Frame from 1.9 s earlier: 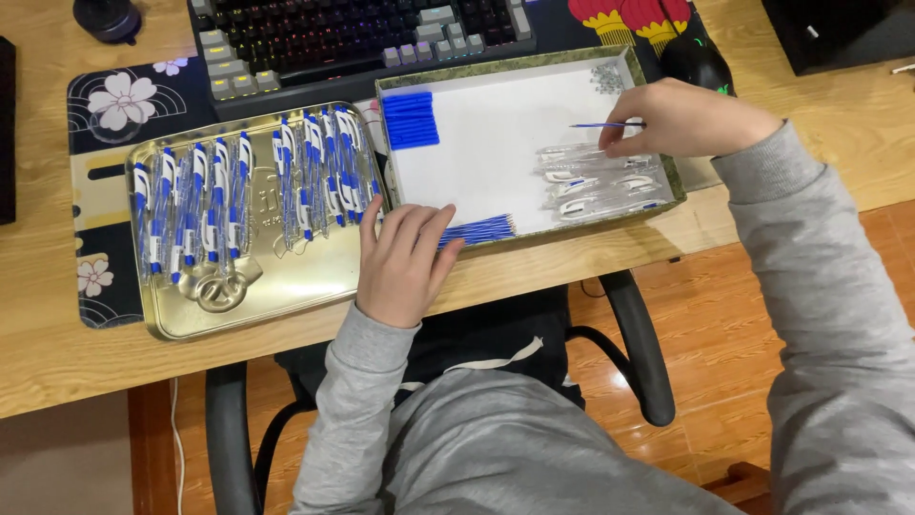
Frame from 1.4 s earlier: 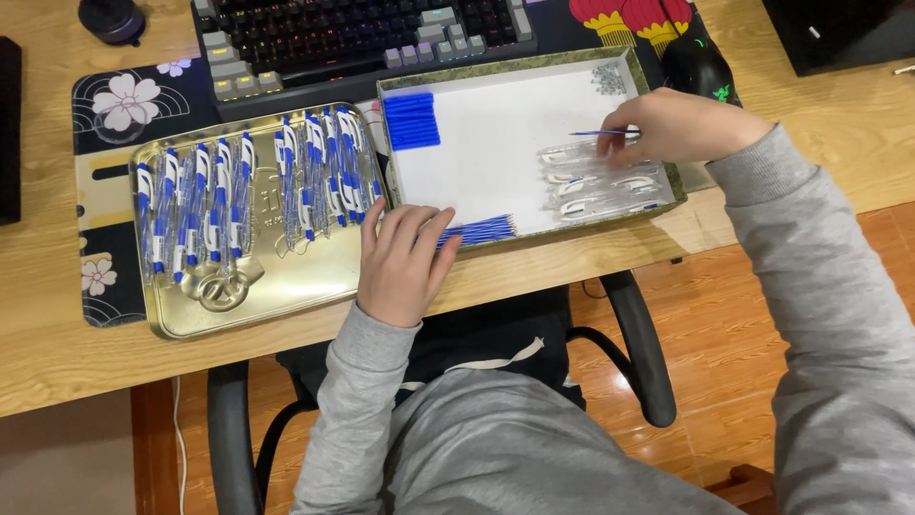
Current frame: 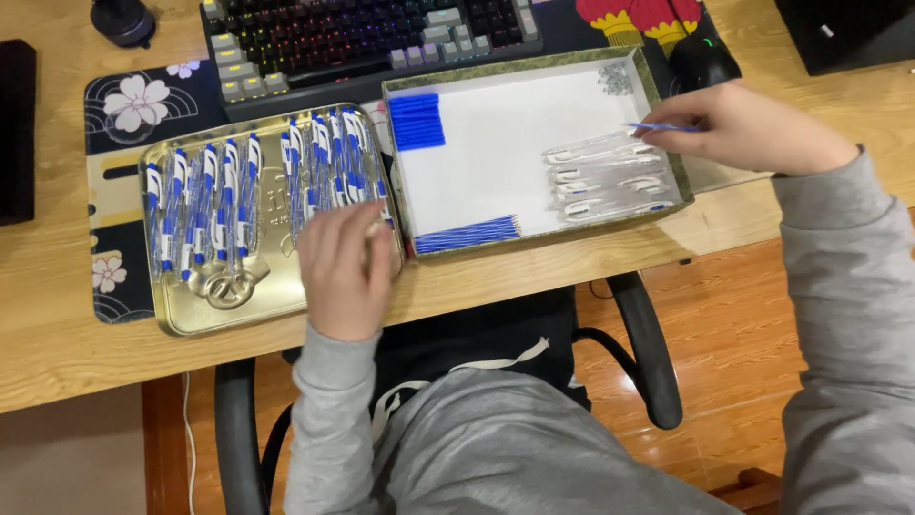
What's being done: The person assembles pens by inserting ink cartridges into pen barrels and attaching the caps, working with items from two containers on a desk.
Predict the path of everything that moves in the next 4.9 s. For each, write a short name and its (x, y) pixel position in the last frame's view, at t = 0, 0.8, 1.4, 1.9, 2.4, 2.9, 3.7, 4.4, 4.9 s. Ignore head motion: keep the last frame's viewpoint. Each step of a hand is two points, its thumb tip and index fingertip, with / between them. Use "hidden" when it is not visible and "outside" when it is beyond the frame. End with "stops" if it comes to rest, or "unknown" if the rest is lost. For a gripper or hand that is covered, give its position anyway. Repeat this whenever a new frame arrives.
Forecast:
thin blue ink refill: (672, 127) (645, 125) (592, 269) (511, 320) (529, 310) (561, 276) (595, 299) (547, 179) (450, 101)
clear pen with white clip: (292, 177) (292, 183) (401, 300) (445, 300) (455, 312) (475, 314) (503, 320) (421, 300) (418, 301)
blue pen plunger: hidden hidden (420, 267) (426, 267) (447, 299) (476, 297) (535, 297) (499, 172) (415, 101)
left hand: (368, 215)/(367, 194) (290, 195)/(277, 175) (418, 300)/(411, 278) (444, 295)/(438, 277) (473, 314)/(462, 292) (490, 316)/(476, 296) (498, 324)/(503, 308) (426, 294)/(426, 278) (425, 294)/(423, 280)
right hand: (653, 135)/(647, 135) (627, 141)/(615, 147) (552, 270)/(528, 273) (488, 312)/(464, 299) (499, 301)/(473, 311) (541, 269)/(499, 290) (555, 276)/(538, 279) (510, 173)/(500, 160) (442, 107)/(447, 101)

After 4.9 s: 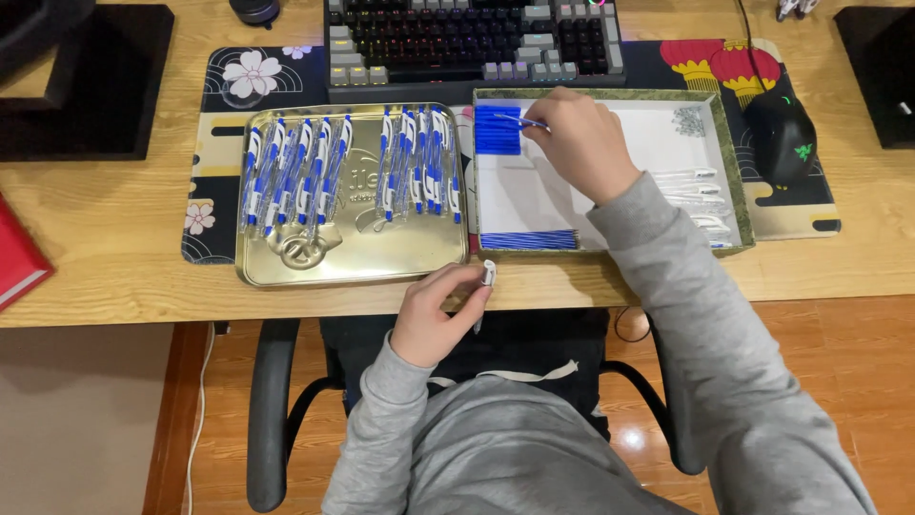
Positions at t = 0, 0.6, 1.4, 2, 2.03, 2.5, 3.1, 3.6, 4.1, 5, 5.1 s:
thin blue ink refill: (532, 123) (500, 87) (558, 314) (609, 264) (620, 258) (769, 192) (623, 214) (723, 173) (691, 105) (709, 154) (700, 162)
clear pen with white clip: (483, 293) (481, 295) (467, 281) (558, 251) (570, 242) (723, 161) (599, 200) (703, 130) (693, 98) (675, 177) (668, 180)
thin blue ink refill: hidden hidden (476, 278) (551, 268) (551, 278) (551, 263) (548, 248) (558, 208) (532, 220) (552, 230) (552, 230)
left hand: (486, 290)/(487, 277) (480, 289)/(481, 274) (433, 268)/(424, 244) (529, 324)/(533, 318) (529, 325)/(533, 319) (516, 312)/(519, 306) (506, 293)/(510, 285) (493, 251)/(491, 241) (491, 234)/(489, 227) (540, 260)/(536, 230) (538, 260)/(533, 230)
right hand: (524, 127)/(528, 122) (512, 91)/(523, 103) (526, 311)/(509, 284) (554, 258)/(559, 245) (564, 251)/(569, 235) (687, 176)/(668, 176) (571, 204)/(559, 197) (659, 134)/(654, 132) (700, 112)/(718, 116) (689, 184)/(688, 181) (685, 191)/(684, 189)

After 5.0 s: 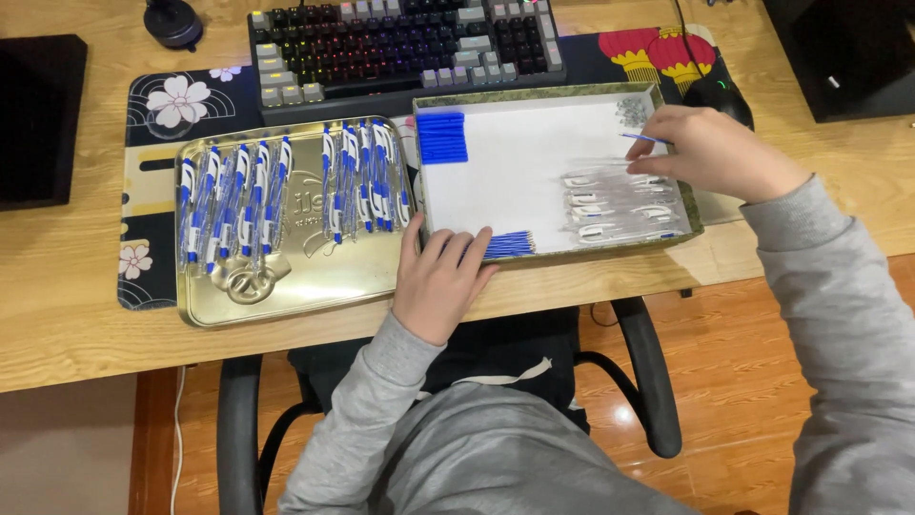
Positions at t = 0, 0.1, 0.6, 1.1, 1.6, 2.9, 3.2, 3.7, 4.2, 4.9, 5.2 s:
thin blue ink refill: (649, 139) (641, 147) (652, 140) (643, 165) (707, 99) (771, 127) (765, 119) (736, 124) (731, 125) stops
clear pen with white clip: hidden hidden hidden hidden (279, 214) (261, 273) (332, 346) (370, 316) (391, 309) (404, 310) (402, 311)
blue pen plunger: hidden hidden hidden hidden hidden (216, 331) (280, 299) (357, 262) (356, 267) (372, 270) (372, 271)
clear pen with white clip: (280, 189) (280, 189) (280, 189) (280, 189) (287, 199) (303, 204) stops
left hand: (493, 262)/(485, 232) (491, 262)/(482, 233) (457, 272)/(438, 228) (298, 241)/(278, 226) (277, 244)/(260, 232) (221, 317)/(220, 309) (299, 298)/(317, 289) (364, 288)/(365, 257) (374, 289)/(368, 266) (388, 290)/(381, 268) (390, 291)/(382, 269)
right hand: (633, 171)/(632, 167) (629, 178)/(629, 175) (633, 162)/(636, 169) (617, 180)/(617, 189) (704, 103)/(708, 84) (770, 109)/(761, 93) (765, 110)/(751, 97) (726, 117)/(721, 96) stops

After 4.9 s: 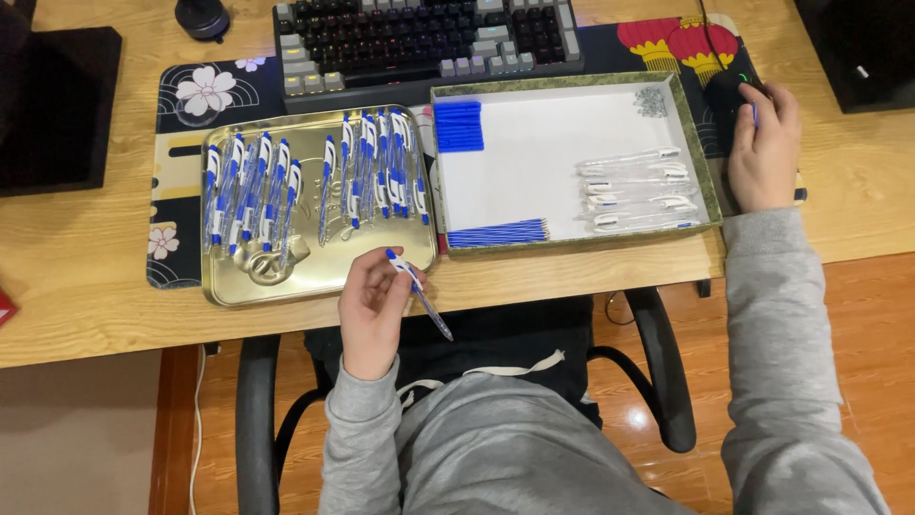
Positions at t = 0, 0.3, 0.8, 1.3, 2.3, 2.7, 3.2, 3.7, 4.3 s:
thin blue ink refill: (755, 114) (750, 114) (751, 115) (750, 114) (750, 112) (677, 185) (543, 320) (535, 324) (568, 269)
clear pen with white clip: (420, 295) (418, 296) (421, 295) (422, 295) (423, 295) (428, 294) (474, 291) (471, 287) (465, 306)
blue pen plunger: (390, 255) (390, 256) (392, 255) (392, 256) (393, 256) (390, 259) (424, 277) (424, 283) (452, 291)
left hand: (406, 275)/(399, 254) (407, 276)/(400, 254) (408, 276)/(400, 253) (408, 277)/(400, 254) (411, 277)/(400, 254) (418, 280)/(407, 257) (459, 288)/(455, 268) (463, 292)/(453, 271) (478, 303)/(467, 286)
right hand: (747, 107)/(741, 87) (745, 108)/(739, 89) (743, 109)/(738, 89) (744, 108)/(739, 88) (743, 108)/(738, 89) (819, 119)/(787, 109) (498, 305)/(478, 302) (495, 300)/(474, 297) (521, 275)/(494, 289)

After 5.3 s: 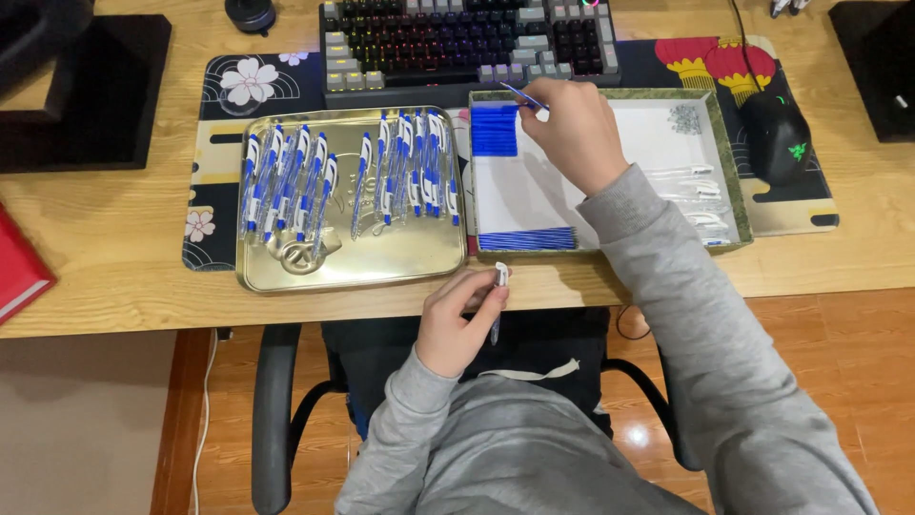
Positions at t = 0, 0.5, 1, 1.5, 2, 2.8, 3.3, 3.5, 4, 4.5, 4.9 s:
thin blue ink refill: (523, 96) (525, 94) (518, 107) (719, 65) (760, 107) (782, 114) (660, 230) (575, 291) (561, 292) (567, 280) (564, 305)
clear pen with white clip: (497, 300) (502, 300) (504, 302) (507, 303) (507, 303) (507, 302) (513, 311) (511, 307) (520, 315) (531, 308) (533, 298)
left hand: (503, 292)/(506, 278) (505, 291)/(505, 278) (509, 292)/(509, 277) (512, 295)/(509, 280) (510, 293)/(511, 282) (511, 296)/(515, 285) (502, 302)/(499, 276) (494, 296)/(489, 273) (526, 298)/(530, 290) (536, 304)/(542, 297) (519, 275)/(524, 270)
right hand: (527, 104)/(523, 103) (510, 108)/(510, 112) (515, 129)/(513, 125) (716, 62)/(707, 80) (758, 108)/(761, 99) (783, 108)/(780, 100) (621, 243)/(595, 237) (546, 288)/(540, 285) (541, 267)/(540, 278) (544, 262)/(549, 283) (535, 293)/(520, 276)

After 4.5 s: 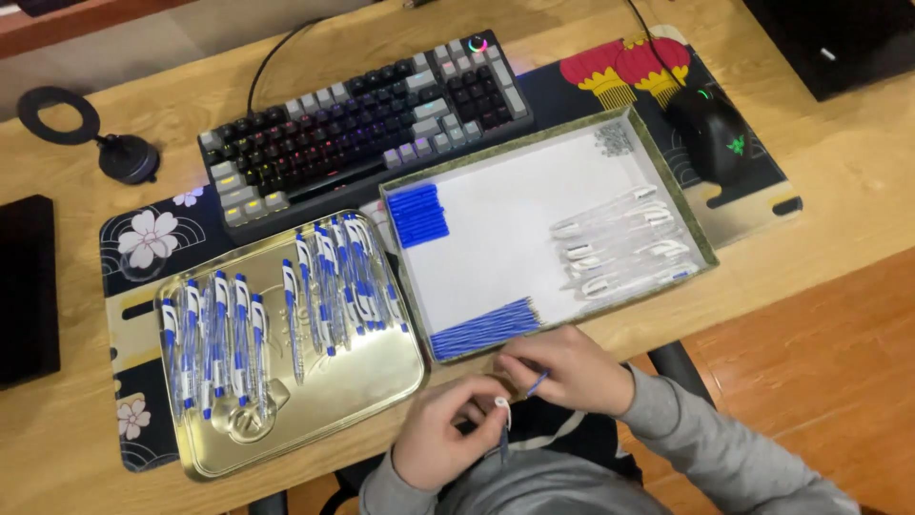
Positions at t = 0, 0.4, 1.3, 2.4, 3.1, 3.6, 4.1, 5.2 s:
thin blue ink refill: (536, 383) (538, 416) (836, 236) (646, 103) (651, 110) (694, 202) (683, 235) (715, 258)
clear pen with white clip: (503, 426) (500, 420) (748, 199) (644, 94) (647, 98) (638, 205) (622, 228) (622, 232)
thin blue ink refill: hidden hidden (522, 348) (485, 329) (505, 325) (486, 333) stops
left hand: (508, 419)/(512, 409) (478, 402)/(483, 393) (488, 398)/(499, 397) (458, 338)/(442, 320) (506, 347)/(483, 336) (507, 390)/(490, 359) (499, 399)/(481, 363) (313, 344)/(308, 329)
right hand: (506, 370)/(518, 387) (503, 409)/(485, 386) (718, 200)/(693, 220) (647, 119)/(662, 136) (644, 114)/(680, 138) (662, 230)/(658, 218) (669, 270)/(661, 260) (695, 271)/(671, 266)

